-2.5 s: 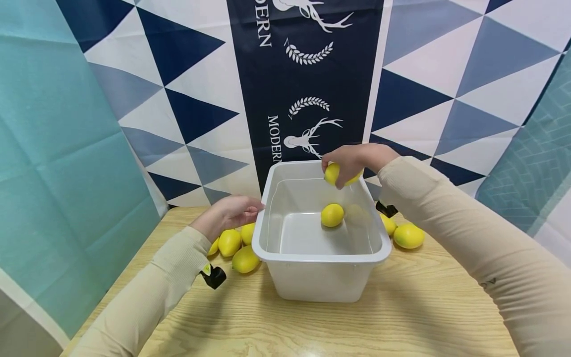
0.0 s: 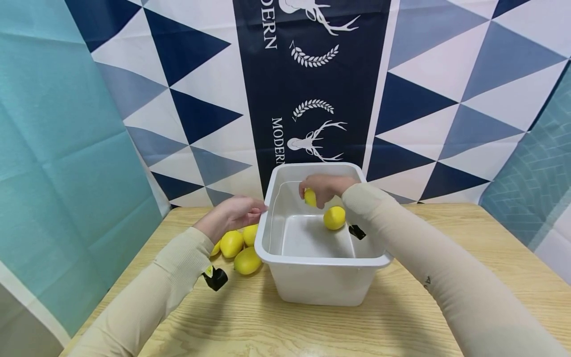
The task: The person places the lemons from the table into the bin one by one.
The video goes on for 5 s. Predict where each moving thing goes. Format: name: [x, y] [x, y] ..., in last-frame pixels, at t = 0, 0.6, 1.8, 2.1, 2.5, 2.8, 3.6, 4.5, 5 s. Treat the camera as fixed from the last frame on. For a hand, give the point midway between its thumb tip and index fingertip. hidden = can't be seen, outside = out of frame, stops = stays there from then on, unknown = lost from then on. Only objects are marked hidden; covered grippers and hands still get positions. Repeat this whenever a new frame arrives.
yellow lemon: [312, 197] [314, 205] [302, 220] stops
right hand: [322, 202] [320, 196] [336, 190] [348, 189] [358, 186] [365, 183] [387, 187] [411, 210] [413, 223]

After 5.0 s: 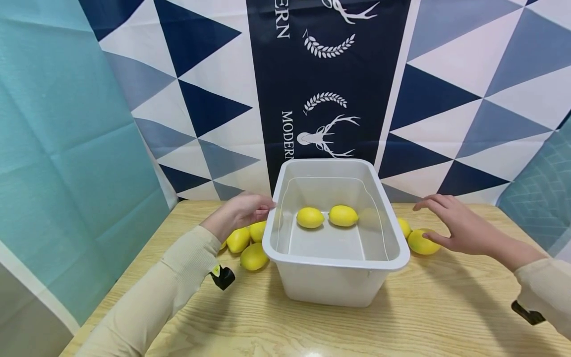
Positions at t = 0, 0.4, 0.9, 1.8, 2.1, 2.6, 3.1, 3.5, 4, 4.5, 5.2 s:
yellow lemon: [424, 242] [424, 242] [424, 242] [427, 248] [427, 250] [431, 254] [435, 257] [429, 249] [423, 239] [424, 234] [425, 227]
right hand: [428, 225] [431, 233] [431, 241] [426, 254] [426, 256] [430, 259] [436, 261] [432, 254] [427, 243] [429, 241] [429, 235]

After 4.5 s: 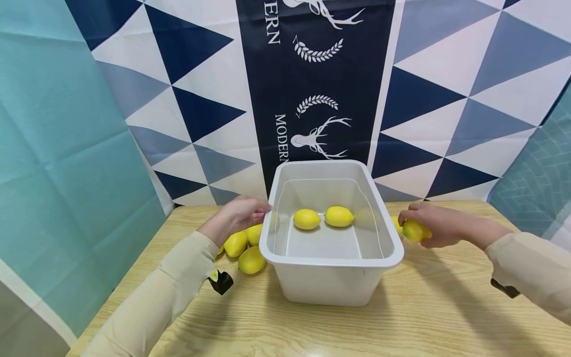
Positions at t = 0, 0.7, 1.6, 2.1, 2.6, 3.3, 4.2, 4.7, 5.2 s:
yellow lemon: [416, 230] [416, 223] [417, 215] [416, 210] [414, 201] [408, 190] [396, 180] [393, 175] [376, 173]
right hand: [422, 237] [421, 231] [421, 224] [421, 219] [419, 210] [413, 197] [392, 186] [384, 183] [366, 181]

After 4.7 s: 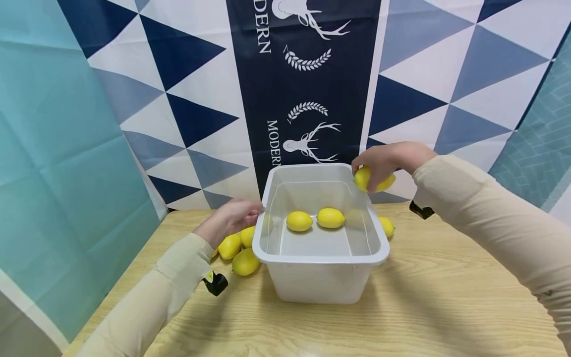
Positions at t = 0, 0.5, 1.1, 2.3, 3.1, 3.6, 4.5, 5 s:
yellow lemon: [373, 178] [358, 176] [340, 177] [304, 238] stops
right hand: [372, 185] [354, 184] [339, 187] [321, 191] [343, 187] [360, 179] [382, 191] [381, 204]

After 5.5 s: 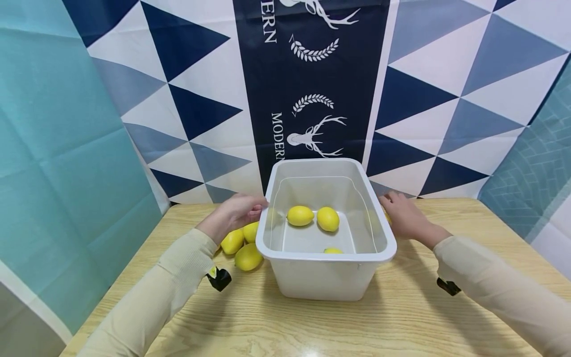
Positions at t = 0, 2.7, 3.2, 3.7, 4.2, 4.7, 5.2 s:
yellow lemon: [389, 220] hidden hidden [399, 229] [403, 226] [408, 221] [409, 216]

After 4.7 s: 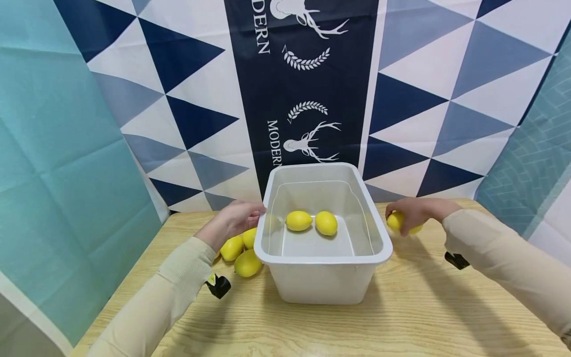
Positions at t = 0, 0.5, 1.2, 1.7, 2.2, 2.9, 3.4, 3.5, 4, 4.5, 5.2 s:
yellow lemon: [402, 222] [403, 217] [407, 205] [403, 202] [394, 195] [381, 180] [370, 173] [367, 171] [354, 168] [339, 168] [324, 170]
right hand: [405, 229] [406, 225] [408, 213] [405, 211] [400, 205] [386, 187] [374, 180] [372, 179] [359, 176] [346, 176] [329, 178]

